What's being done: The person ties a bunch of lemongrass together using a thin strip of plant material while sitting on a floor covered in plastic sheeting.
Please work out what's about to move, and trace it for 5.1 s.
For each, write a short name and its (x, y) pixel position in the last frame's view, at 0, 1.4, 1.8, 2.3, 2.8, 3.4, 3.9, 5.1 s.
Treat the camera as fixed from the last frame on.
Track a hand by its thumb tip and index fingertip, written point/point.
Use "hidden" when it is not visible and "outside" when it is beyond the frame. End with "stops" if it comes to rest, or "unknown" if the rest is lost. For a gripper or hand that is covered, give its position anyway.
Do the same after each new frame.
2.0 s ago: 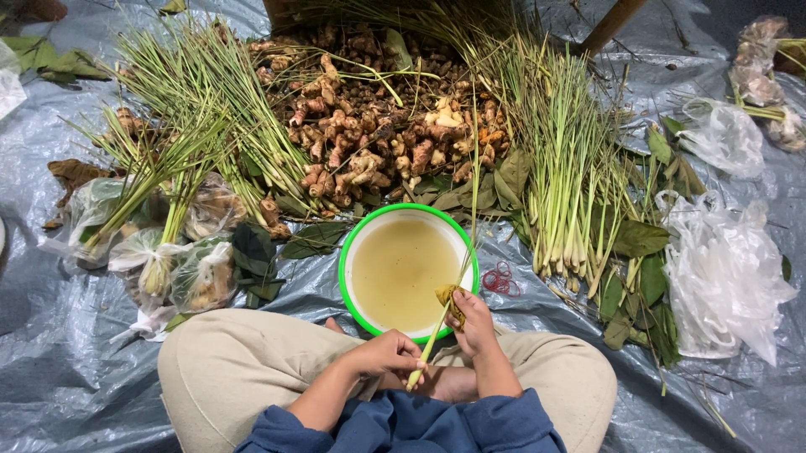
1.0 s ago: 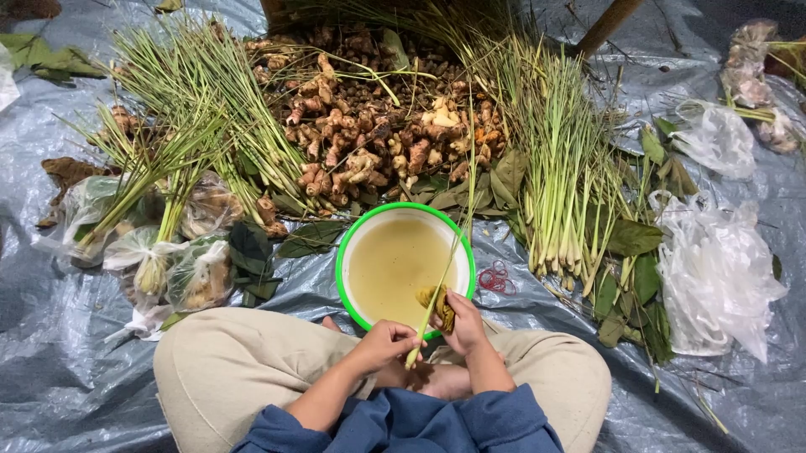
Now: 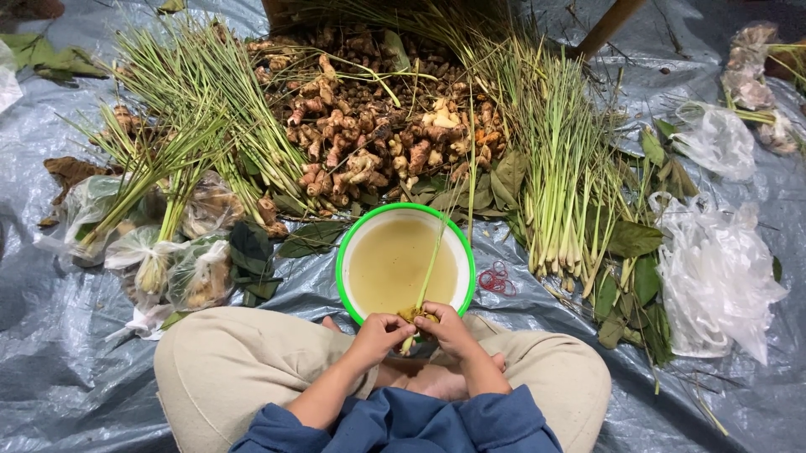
single lemongrass stalk: (426, 284) (432, 302) (432, 308) (433, 315) (432, 321) (412, 321) (412, 325) (415, 329)
stained yellow cloth: (417, 321) (429, 314) (433, 311) (438, 308) (442, 304) (415, 318) (420, 316) (431, 310)
left hand: (414, 327)/(413, 330) (421, 340)/(417, 347) (423, 346)/(418, 357) (424, 357)/(408, 366) (424, 363)/(409, 369) (414, 326)/(409, 341) (418, 331)/(399, 345) (420, 338)/(402, 349)
right hand: (408, 315)/(416, 323) (428, 302)/(427, 311) (432, 300)/(424, 301) (440, 296)/(433, 296) (444, 292)/(437, 292) (414, 308)/(412, 314) (422, 304)/(416, 308) (434, 296)/(430, 303)

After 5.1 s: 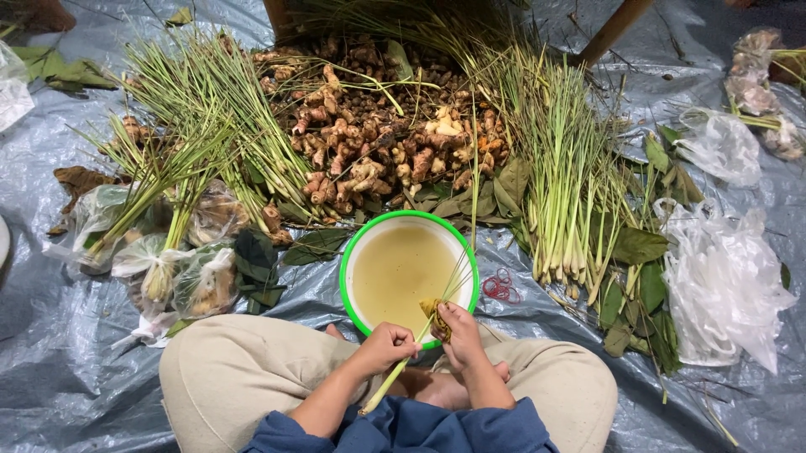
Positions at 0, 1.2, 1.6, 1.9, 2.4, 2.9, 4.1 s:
single lemongrass stalk: (419, 337) (418, 343) (417, 340) (417, 342) (418, 343) (417, 348) (413, 355)
stained yellow cloth: (436, 318) (447, 313) (449, 310) (452, 308) (459, 306) (463, 303) (478, 298)
left hand: (425, 346)/(407, 357) (422, 350)/(400, 359) (420, 349)/(398, 358) (420, 350)/(399, 359) (419, 355)/(392, 359) (418, 359)/(391, 362) (416, 364)/(394, 372)
right hand: (439, 304)/(434, 311) (450, 299)/(442, 298) (452, 297)/(446, 296) (455, 296)/(450, 296) (464, 293)/(458, 293) (469, 292)/(463, 290) (485, 288)/(478, 284)

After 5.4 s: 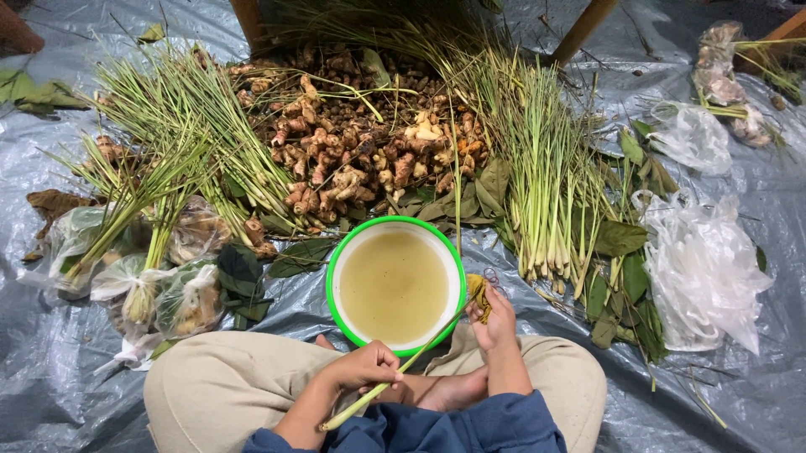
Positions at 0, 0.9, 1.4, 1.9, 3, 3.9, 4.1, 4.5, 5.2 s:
single lemongrass stalk: (403, 367) (397, 365) (391, 325) (402, 322) (410, 299) (419, 298) (419, 298) (422, 299) (426, 306)
stained yellow cloth: (477, 296) (503, 293) (437, 316) (406, 334) (405, 335) (409, 332) (409, 333) (414, 330) (422, 324)
left hand: (405, 378)/(389, 388) (402, 365)/(400, 380) (390, 325)/(403, 338) (397, 330)/(399, 350) (401, 337)/(394, 350) (407, 340)/(401, 365) (409, 342)/(404, 365) (410, 346)/(410, 362) (414, 355)/(412, 371)
right hand: (485, 288)/(479, 284) (514, 286)/(505, 286) (448, 300)/(435, 300) (404, 323)/(401, 335) (402, 325)/(403, 338) (406, 326)/(407, 335) (407, 324)/(407, 332) (412, 321)/(409, 324) (422, 314)/(420, 315)

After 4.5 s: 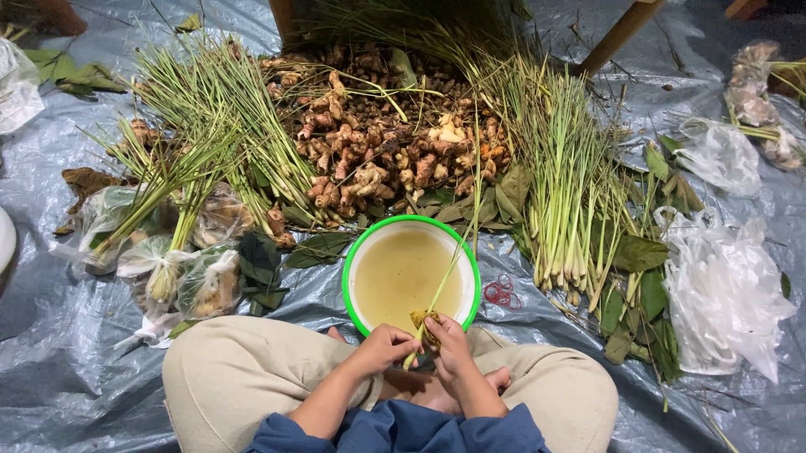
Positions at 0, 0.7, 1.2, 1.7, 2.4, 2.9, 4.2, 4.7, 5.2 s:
single lemongrass stalk: (437, 297) (441, 304) (440, 314) (442, 319) (426, 327) (415, 328) (422, 335) stops
stained yellow cloth: (426, 327) (435, 323) (440, 319) (446, 315) (431, 321) (417, 332) (431, 325) (436, 323) (439, 320)
left hand: (423, 343)/(421, 358) (425, 352)/(423, 368) (426, 355)/(425, 374) (424, 362)/(423, 383) (420, 345)/(431, 354) (416, 336)/(417, 356) (423, 345)/(419, 366) stops
right hand: (425, 318)/(421, 322) (435, 313)/(433, 313) (440, 310)/(437, 309) (447, 306)/(444, 303) (431, 314)/(428, 314) (415, 322)/(415, 336) (433, 313)/(431, 319) (438, 309)/(436, 313) (440, 308)/(439, 313)

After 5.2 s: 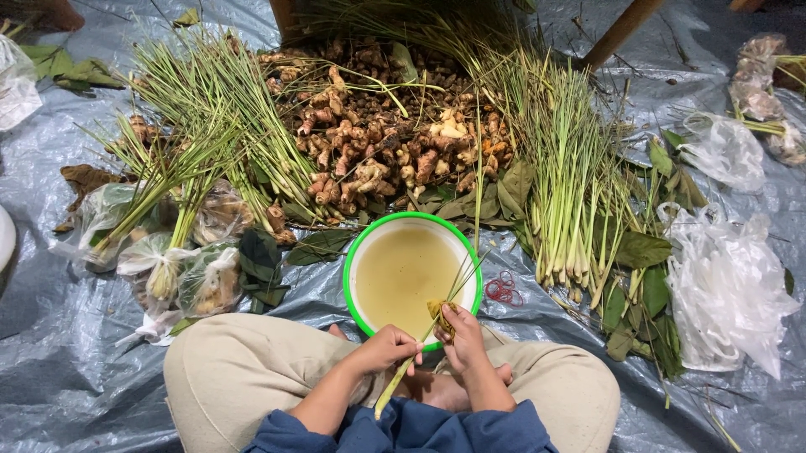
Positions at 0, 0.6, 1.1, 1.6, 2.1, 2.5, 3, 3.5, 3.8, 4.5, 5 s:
single lemongrass stalk: (426, 333) (429, 339) (430, 340) (430, 342) (431, 344) (431, 346) (430, 348) stops
stained yellow cloth: (441, 318) (449, 313) (453, 311) (458, 310) (465, 306) (469, 304) (471, 302) (476, 301) (477, 300) (483, 299) (486, 298)
left hand: (426, 346)/(421, 366) (428, 351)/(422, 371) (429, 355)/(421, 375) (429, 357)/(420, 377) (428, 359)/(420, 378) (427, 362)/(420, 381) (427, 364)/(419, 382) stops
right hand: (442, 305)/(441, 311) (452, 301)/(447, 302) (457, 299)/(453, 300) (461, 298)/(459, 298) (467, 296)/(465, 295) (471, 294)/(469, 293) (475, 294)/(472, 293) (479, 293)/(476, 291) (482, 292)/(479, 291) (487, 291)/(486, 291) (491, 289)/(490, 289)

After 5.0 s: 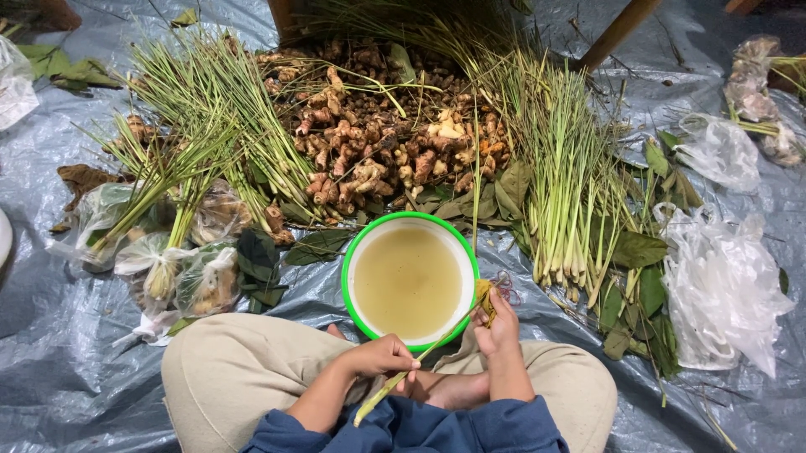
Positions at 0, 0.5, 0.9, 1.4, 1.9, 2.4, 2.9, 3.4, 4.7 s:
single lemongrass stalk: (426, 352) (425, 355) (425, 356) (426, 357) (426, 359) (426, 359) (427, 359) (426, 360) (414, 324)
stained yellow cloth: (485, 298) (490, 298) (493, 298) (498, 298) (502, 296) (505, 297) (507, 296) (515, 296) (415, 326)
left hand: (422, 366)/(413, 384) (422, 367)/(412, 386) (421, 369)/(411, 386) (421, 372)/(411, 389) (421, 372)/(411, 389) (421, 373)/(411, 390) (421, 373)/(411, 390) (420, 370)/(410, 390) (411, 326)/(411, 348)
right hand: (489, 289)/(488, 289) (495, 289)/(492, 290) (499, 288)/(496, 289) (505, 288)/(502, 288) (508, 286)/(505, 289) (511, 287)/(509, 290) (513, 288)/(510, 288) (524, 288)/(519, 289) (416, 326)/(413, 331)

